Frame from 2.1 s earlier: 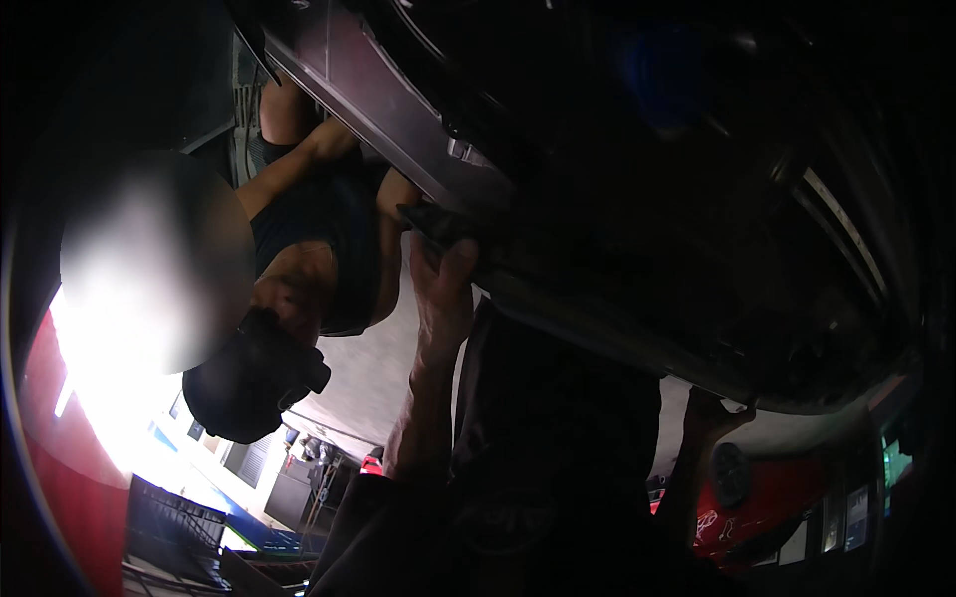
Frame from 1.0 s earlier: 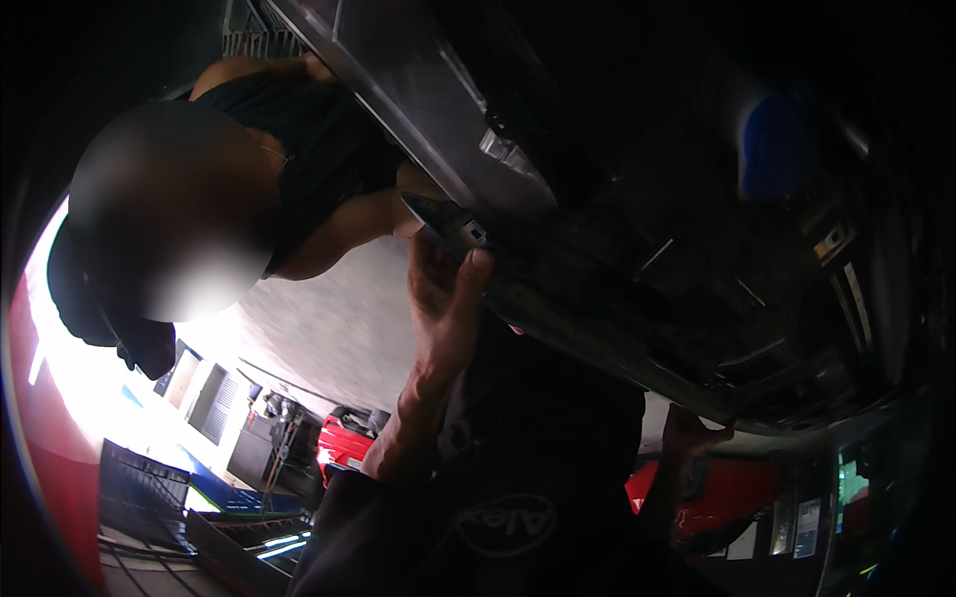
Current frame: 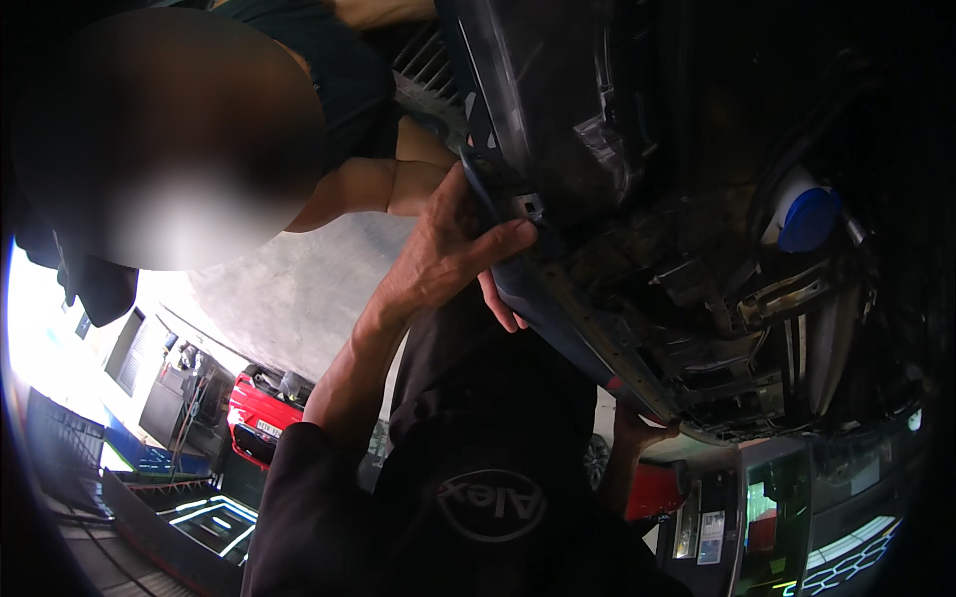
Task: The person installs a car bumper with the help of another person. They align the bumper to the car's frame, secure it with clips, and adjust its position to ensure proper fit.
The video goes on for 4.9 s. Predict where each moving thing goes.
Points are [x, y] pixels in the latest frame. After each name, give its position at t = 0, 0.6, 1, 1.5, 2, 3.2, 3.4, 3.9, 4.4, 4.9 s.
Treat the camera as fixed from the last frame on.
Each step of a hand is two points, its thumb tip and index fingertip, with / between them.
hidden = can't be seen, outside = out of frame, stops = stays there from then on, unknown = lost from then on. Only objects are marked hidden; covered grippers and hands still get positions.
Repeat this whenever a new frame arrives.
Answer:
blue-gray car front bumper: [565, 328] [576, 340] [574, 335] [585, 361] [602, 368] [596, 366] [593, 367] [610, 377] [631, 397] [649, 404]
left hand: [532, 224]/[515, 169] [529, 215]/[506, 173] [530, 206]/[507, 188] [523, 238]/[455, 178] [564, 340]/[591, 273] [563, 313]/[591, 292] [562, 320]/[584, 291] [563, 369]/[609, 335] [601, 385]/[639, 346] [606, 394]/[659, 405]
right hand: [680, 414]/[666, 384] [685, 418]/[667, 382] [688, 412]/[672, 379] [686, 417]/[669, 380] [681, 417]/[662, 379] [676, 423]/[648, 384] [676, 422]/[651, 385] [675, 422]/[636, 385] [677, 425]/[645, 381] [673, 409]/[652, 373]

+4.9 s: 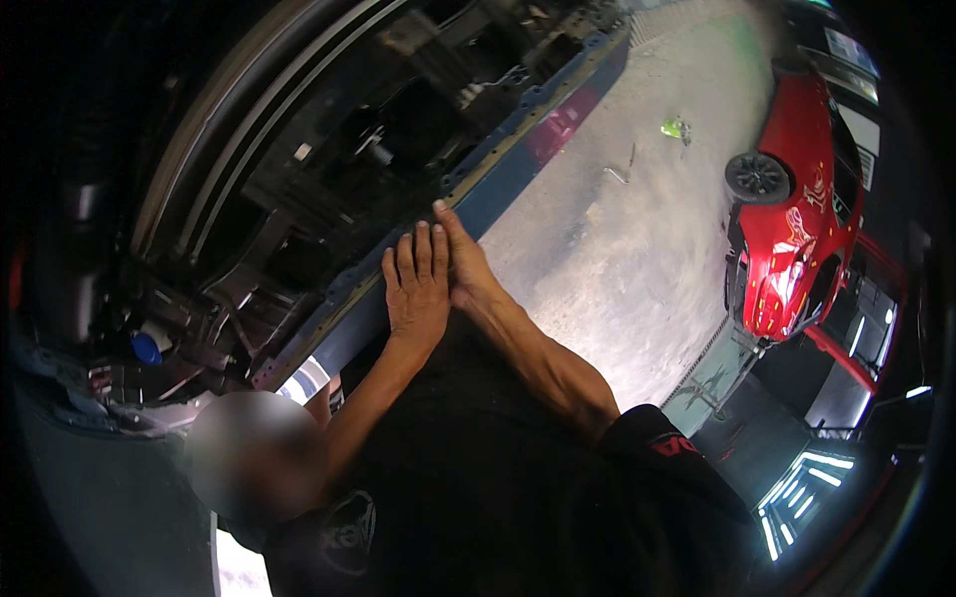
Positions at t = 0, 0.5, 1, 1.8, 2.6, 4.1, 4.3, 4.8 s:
blue-gray car front bumper: [456, 227] [511, 154] [551, 112] [544, 113] [562, 79] [564, 71] [558, 73] [512, 147]
left hand: [442, 283]/[433, 230] [434, 283]/[429, 229] [415, 287]/[413, 240] [423, 287]/[378, 272] [574, 115]/[538, 77] [570, 85]/[536, 72] [569, 75]/[541, 64] [531, 164]/[505, 170]
right hand: [441, 206]/[426, 223] [561, 148]/[523, 199] [631, 26]/[580, 42] [605, 17]/[579, 40] [591, 20]/[595, 38] [583, 21]/[601, 41] [580, 26]/[596, 35] [583, 19]/[581, 22]

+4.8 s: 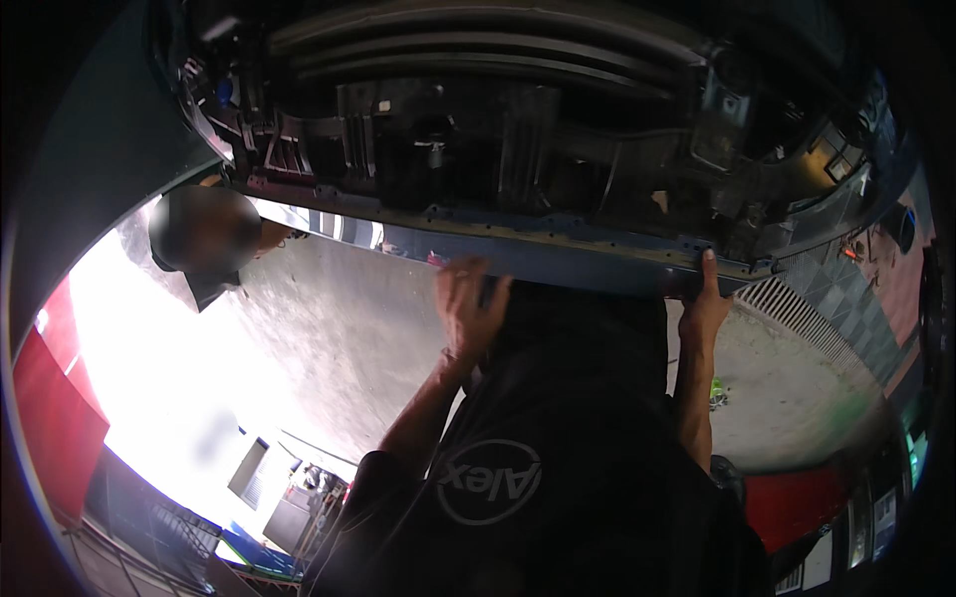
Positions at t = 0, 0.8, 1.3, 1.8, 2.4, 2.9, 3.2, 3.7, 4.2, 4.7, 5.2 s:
blue-gray car front bumper: [515, 254] [483, 254] [476, 241] [381, 223] [364, 205] [453, 118] [480, 82] [471, 99] [429, 111] [469, 103] [492, 105]
left hand: [506, 278]/[482, 261] [434, 211]/[424, 206] [431, 199]/[427, 199] [447, 203]/[440, 194] [396, 243]/[388, 231] [431, 359]/[432, 356] [435, 361]/[436, 357] [409, 328]/[412, 325] [275, 251]/[279, 231] [246, 195]/[237, 182] [252, 158]/[248, 146]
right hand: [707, 251]/[714, 251] [732, 266]/[711, 259] [707, 252]/[731, 252] [452, 202]/[471, 186] [464, 177]/[497, 163] [544, 149]/[577, 127] [578, 135]/[605, 122] [582, 147]/[612, 129] [548, 167]/[581, 152] [618, 198]/[648, 185] [651, 201]/[672, 187]

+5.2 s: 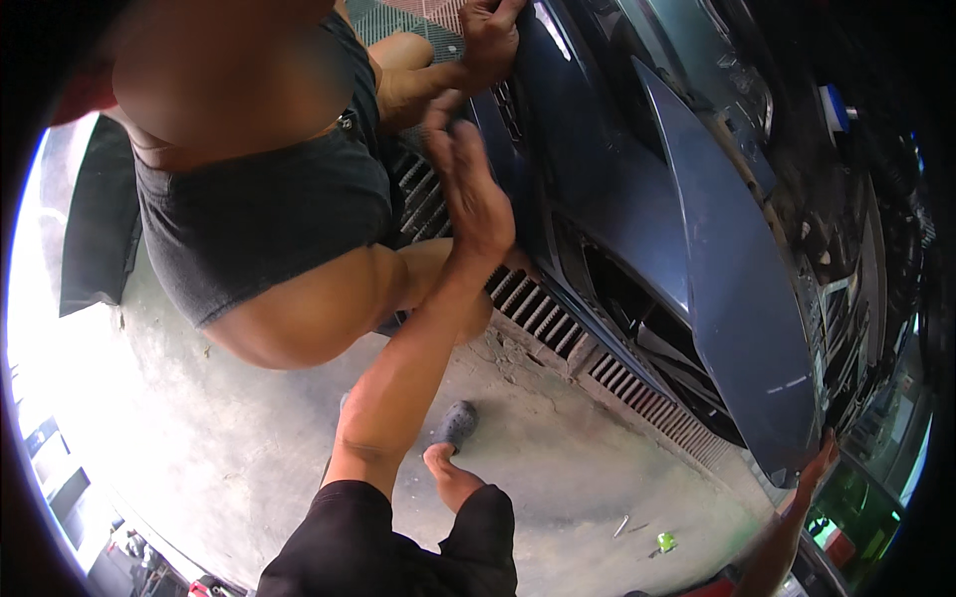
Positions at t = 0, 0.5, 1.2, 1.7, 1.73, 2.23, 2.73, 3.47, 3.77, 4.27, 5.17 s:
blue-gray car front bumper: [657, 276] [659, 269] [690, 263] [714, 215] [696, 290] [699, 286] [709, 278] [713, 275] [705, 272] [699, 257] [692, 233]
left hand: [514, 110]/[493, 77] [544, 71]/[502, 45] [570, 137]/[512, 76] [523, 328]/[525, 294] [514, 326]/[516, 297] [550, 265]/[531, 232] [508, 244]/[546, 231] [509, 219]/[541, 210] [503, 209]/[535, 200] [510, 208]/[542, 201] [509, 216]/[546, 215]
right hand: [837, 432]/[833, 420] [836, 432]/[833, 420] [851, 420]/[851, 410] [858, 388]/[857, 374] [857, 384]/[854, 371] [860, 388]/[861, 378] [880, 420]/[880, 400] [874, 442]/[877, 427] [870, 440]/[873, 427] [866, 446]/[864, 439] [854, 431]/[850, 430]

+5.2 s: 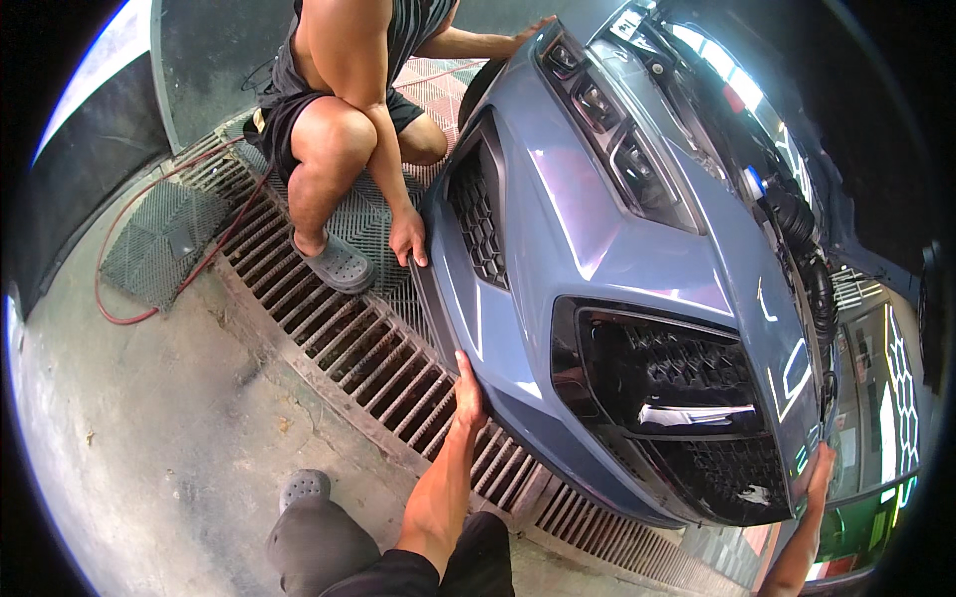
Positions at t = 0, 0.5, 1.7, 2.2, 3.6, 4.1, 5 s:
blue-gray car front bumper: [635, 351] [625, 343] [646, 405] [642, 377] [586, 372] [575, 332] [596, 237]
left hand: [457, 353]/[488, 358] [487, 372]/[502, 372] [504, 396]/[506, 395] [515, 397]/[518, 393] [788, 300]/[770, 229] [765, 302]/[738, 267] [499, 110]/[468, 130]
right hand: [824, 445]/[819, 449] [829, 453]/[824, 455] [836, 443]/[830, 450] [837, 436]/[832, 433] [808, 457]/[800, 453] [794, 456]/[763, 458] [806, 387]/[761, 430]

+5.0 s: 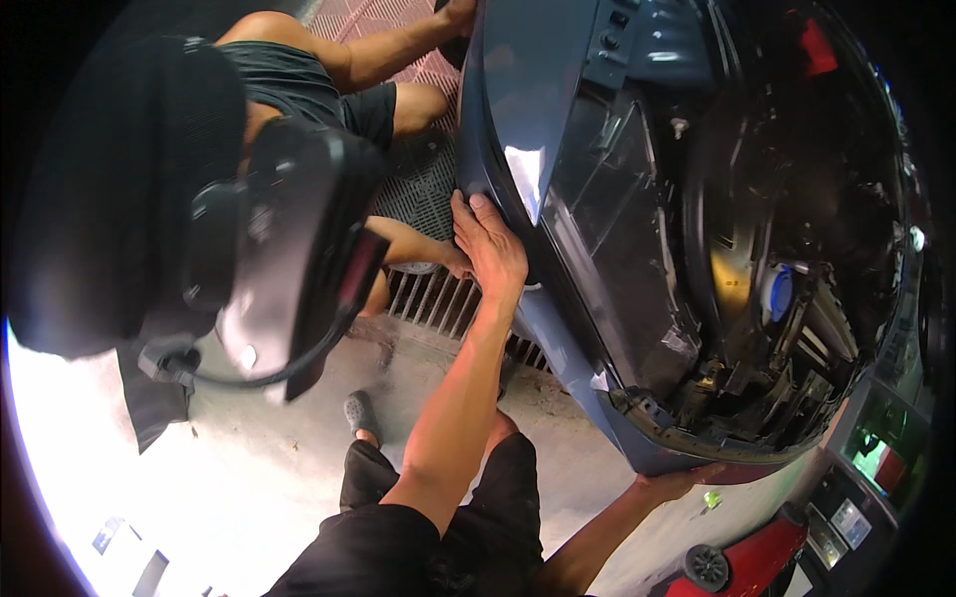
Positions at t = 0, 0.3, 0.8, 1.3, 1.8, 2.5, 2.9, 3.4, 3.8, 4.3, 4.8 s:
blue-gray car front bumper: [575, 366] [573, 363] [578, 379] [581, 387] [581, 387] [592, 389] [605, 374] [592, 394] [595, 389] [612, 366] [634, 360]
left hand: [475, 202]/[456, 199] [465, 213]/[450, 198] [507, 191]/[450, 187] [513, 186]/[449, 179] [428, 226]/[392, 207] [497, 311]/[480, 302] [471, 338]/[461, 327] [476, 322]/[449, 307] [519, 286]/[491, 273] [436, 422]/[423, 407] [509, 362]/[523, 352]
right hand: [727, 466]/[714, 445] [724, 468]/[720, 446] [727, 466]/[721, 438] [727, 463]/[728, 440] [717, 466]/[722, 446] [724, 463]/[716, 434] [731, 455]/[720, 429] [726, 465]/[723, 432] [733, 459]/[725, 429] [738, 457]/[738, 425] [738, 453]/[740, 434]

